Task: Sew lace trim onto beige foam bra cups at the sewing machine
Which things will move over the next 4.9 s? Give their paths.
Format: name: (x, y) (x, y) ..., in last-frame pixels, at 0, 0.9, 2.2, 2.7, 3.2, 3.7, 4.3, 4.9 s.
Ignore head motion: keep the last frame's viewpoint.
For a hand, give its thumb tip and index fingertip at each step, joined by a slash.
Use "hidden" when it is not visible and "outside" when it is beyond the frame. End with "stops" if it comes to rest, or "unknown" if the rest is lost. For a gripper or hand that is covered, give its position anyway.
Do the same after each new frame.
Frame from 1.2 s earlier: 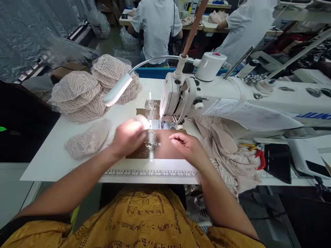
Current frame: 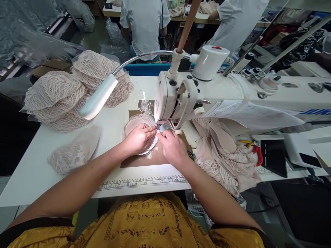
beige foam bra cup with lace: (141, 134) (139, 130) (118, 150) (84, 152) stops
beige foam bra cup with lace: (74, 151) (74, 151) hidden (138, 171) (141, 177) (144, 187) (139, 178) (146, 171)
left hand: (155, 136)/(159, 133) (151, 134)/(153, 125) (121, 160)/(121, 152) (111, 209)/(118, 173) (97, 229)/(123, 187) (112, 224)/(125, 199) (98, 190)/(116, 184) (109, 225)/(112, 214)

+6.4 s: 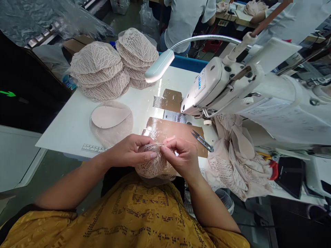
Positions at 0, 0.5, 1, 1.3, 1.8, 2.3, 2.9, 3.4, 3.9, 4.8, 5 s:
beige foam bra cup with lace: (155, 164) (159, 162) (151, 136) (149, 108) (160, 122) (160, 120) (161, 117) (162, 116) (164, 114) (162, 144) (162, 144)
left hand: (156, 155)/(154, 156) (162, 146)/(159, 153) (144, 117)/(140, 121) (158, 110)/(153, 117) (180, 137)/(172, 140) (178, 124)/(179, 123) (177, 121)/(180, 120) (172, 120)/(174, 113) (162, 122)/(168, 119) (171, 137)/(176, 127) (172, 133)/(178, 123)
right hand: (162, 147)/(164, 154) (166, 145)/(171, 151) (188, 136)/(185, 132) (194, 135)/(191, 133) (180, 134)/(174, 134) (183, 130)/(176, 124) (184, 130)/(176, 123) (188, 128)/(180, 122) (186, 128)/(180, 125) (180, 131)/(175, 126) (181, 130)/(176, 126)

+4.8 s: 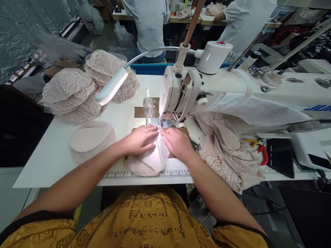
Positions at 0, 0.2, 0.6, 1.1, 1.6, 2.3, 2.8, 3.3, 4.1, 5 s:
beige foam bra cup with lace: (149, 154) (149, 154) (148, 151) (147, 143) (146, 143) (142, 144) (142, 143) (144, 143) (142, 128) (140, 122)
left hand: (155, 145)/(160, 133) (156, 141)/(161, 129) (155, 139)/(161, 127) (149, 136)/(159, 130) (155, 142)/(153, 145) (161, 151)/(163, 146) (160, 149)/(164, 145) (154, 143)/(162, 136) (153, 129)/(161, 124) (152, 127)/(161, 125)
right hand: (164, 137)/(159, 132) (165, 136)/(161, 132) (166, 136)/(162, 132) (168, 134)/(162, 132) (173, 138)/(168, 137) (171, 155)/(162, 151) (174, 149)/(164, 144) (173, 148)/(166, 146) (170, 137)/(163, 136) (169, 134)/(162, 128)

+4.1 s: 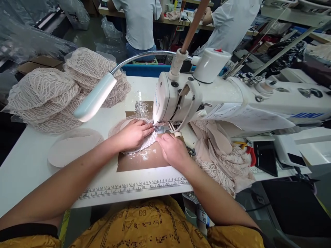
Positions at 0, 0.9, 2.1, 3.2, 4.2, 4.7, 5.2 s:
beige foam bra cup with lace: (134, 135) (132, 128) (140, 149) (140, 148) (139, 149) (138, 146) (138, 144)
left hand: (146, 136)/(155, 129) (146, 134)/(155, 131) (148, 140)/(142, 136) (145, 144)/(155, 135) (141, 139)/(144, 139) (141, 142)/(142, 138) unknown
right hand: (164, 144)/(158, 142) (163, 141)/(155, 134) (166, 138)/(157, 135) (162, 141)/(155, 136) (150, 159)/(150, 156) (150, 159)/(147, 153) (164, 144)/(156, 141)

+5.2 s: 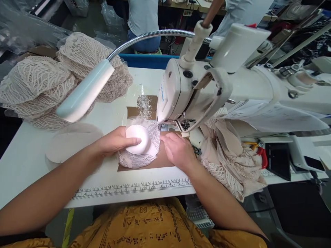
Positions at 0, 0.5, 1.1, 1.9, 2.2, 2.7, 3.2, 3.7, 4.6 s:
beige foam bra cup with lace: (140, 143) (139, 142) (139, 136) (139, 135) (140, 133) (138, 128) stops
right hand: (167, 142)/(159, 139) (166, 141)/(158, 137) (158, 148)/(154, 144) (165, 139)/(159, 133) (166, 139)/(159, 133) (165, 138)/(158, 133) (165, 140)/(157, 135) (166, 139)/(158, 134) (165, 140)/(158, 137)

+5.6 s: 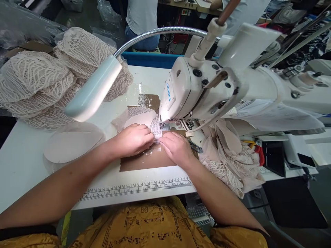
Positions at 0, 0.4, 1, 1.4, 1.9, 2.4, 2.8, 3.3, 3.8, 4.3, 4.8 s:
beige foam bra cup with lace: (73, 146) (73, 146) (73, 146) (73, 146) (73, 146) (75, 155) (122, 205) (148, 161) (148, 159) (151, 157) (148, 154)
beige foam bra cup with lace: (137, 125) (136, 125) (135, 122) (132, 117) (126, 115) (120, 114) stops
left hand: (155, 142)/(149, 142) (153, 145)/(160, 140) (154, 139)/(158, 129) (151, 131)/(154, 122) (140, 124)/(142, 113) (63, 145)/(53, 150) (112, 188)/(124, 154) (153, 136)/(150, 138) (157, 134)/(158, 129) (158, 144)/(160, 140) (157, 145)/(160, 130)
right hand: (162, 140)/(159, 143) (165, 143)/(159, 143) (167, 139)/(160, 131) (168, 139)/(159, 133) (166, 139)/(159, 133) (166, 138)/(159, 133) (166, 139)/(160, 134) (159, 150)/(159, 151) (160, 145)/(159, 143) (162, 142)/(159, 137) (163, 140)/(162, 134)

